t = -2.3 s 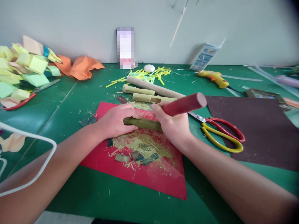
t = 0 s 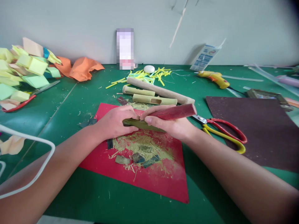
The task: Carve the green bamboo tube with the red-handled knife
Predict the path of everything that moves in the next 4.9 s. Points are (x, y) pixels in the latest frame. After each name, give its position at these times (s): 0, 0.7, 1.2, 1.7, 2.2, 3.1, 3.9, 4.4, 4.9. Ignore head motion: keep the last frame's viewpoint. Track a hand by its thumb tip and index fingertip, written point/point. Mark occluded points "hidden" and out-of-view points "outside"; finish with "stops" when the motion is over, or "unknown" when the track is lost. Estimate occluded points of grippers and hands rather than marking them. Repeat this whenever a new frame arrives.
red-handled carving knife: (170, 113) (172, 114) (176, 115) stops
left hand: (138, 127)/(139, 123) (137, 128)/(140, 121) (137, 128)/(141, 120) (126, 117)/(126, 116) (123, 116)/(124, 118) (123, 115)/(123, 118) (124, 114)/(124, 117) (126, 114)/(125, 117) (128, 116)/(126, 118)
right hand: (144, 120)/(141, 119) (146, 120)/(144, 120) (149, 118)/(148, 121) stops

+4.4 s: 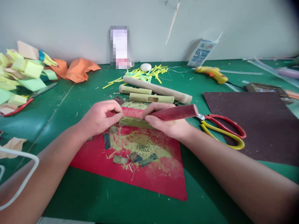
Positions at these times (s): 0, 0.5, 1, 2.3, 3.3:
red-handled carving knife: (172, 113) (172, 113) (172, 113) (171, 112) (167, 115)
left hand: (123, 114)/(121, 117) (124, 115)/(123, 118) (126, 113)/(125, 116) (132, 127)/(134, 118) (132, 127)/(133, 119)

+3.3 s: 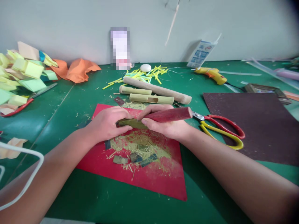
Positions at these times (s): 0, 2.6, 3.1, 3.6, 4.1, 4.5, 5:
red-handled carving knife: (166, 116) (149, 109) (137, 95) (118, 99) (121, 109) (121, 113) (135, 133)
green bamboo tube: (137, 124) hidden (143, 123) (143, 128) (141, 129) (143, 128) (154, 130)
left hand: (132, 127)/(133, 119) (153, 115)/(155, 109) (144, 96)/(145, 94) (136, 99)/(136, 100) (133, 108)/(137, 102) (132, 111)/(136, 107) (156, 139)/(156, 105)

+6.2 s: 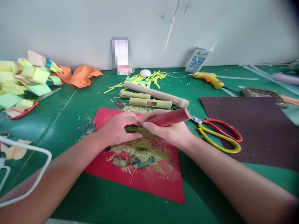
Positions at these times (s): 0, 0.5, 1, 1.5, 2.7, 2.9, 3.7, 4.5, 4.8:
red-handled carving knife: (167, 119) (168, 119) (168, 118) (171, 118) (190, 116) (191, 118) (171, 122) (164, 114) (161, 112)
right hand: (142, 125)/(143, 123) (143, 126)/(146, 126) (143, 126)/(146, 125) (146, 125)/(149, 125) (160, 122)/(163, 125) (160, 122)/(162, 124) (145, 128)/(147, 124) (142, 125)/(144, 125) (140, 125)/(143, 125)

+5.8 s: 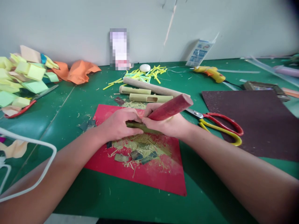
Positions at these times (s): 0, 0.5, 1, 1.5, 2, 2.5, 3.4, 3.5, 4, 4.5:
red-handled carving knife: (168, 110) (173, 108) (171, 104) (167, 106) (166, 108) (168, 107) (169, 111) (169, 113) (176, 109) (179, 111)
right hand: (142, 122)/(149, 122) (149, 120)/(158, 122) (151, 118)/(158, 121) (142, 121)/(145, 120) (142, 120)/(143, 119) (144, 119)/(146, 120) (144, 122)/(144, 121) (144, 122)/(145, 122) (150, 120)/(153, 122) (154, 119)/(161, 123)

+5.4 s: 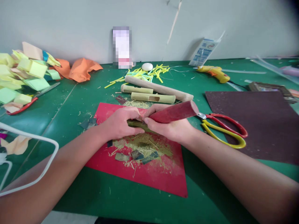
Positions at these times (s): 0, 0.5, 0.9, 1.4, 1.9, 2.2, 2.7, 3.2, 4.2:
red-handled carving knife: (172, 113) (171, 112) (174, 107) (171, 109) (171, 108) (171, 110) (177, 109) (180, 107) (174, 114)
left hand: (144, 130)/(139, 125) (143, 130)/(139, 125) (144, 130)/(145, 123) (143, 130)/(140, 125) (143, 130)/(141, 125) (143, 129)/(139, 124) (144, 130)/(146, 122) (144, 130)/(144, 123) (144, 130)/(143, 124)
right hand: (144, 121)/(146, 121) (145, 120)/(146, 120) (149, 119)/(152, 122) (144, 119)/(147, 120) (144, 119)/(147, 119) (145, 120)/(147, 120) (153, 118)/(155, 122) (155, 118)/(161, 122) (146, 121)/(146, 122)

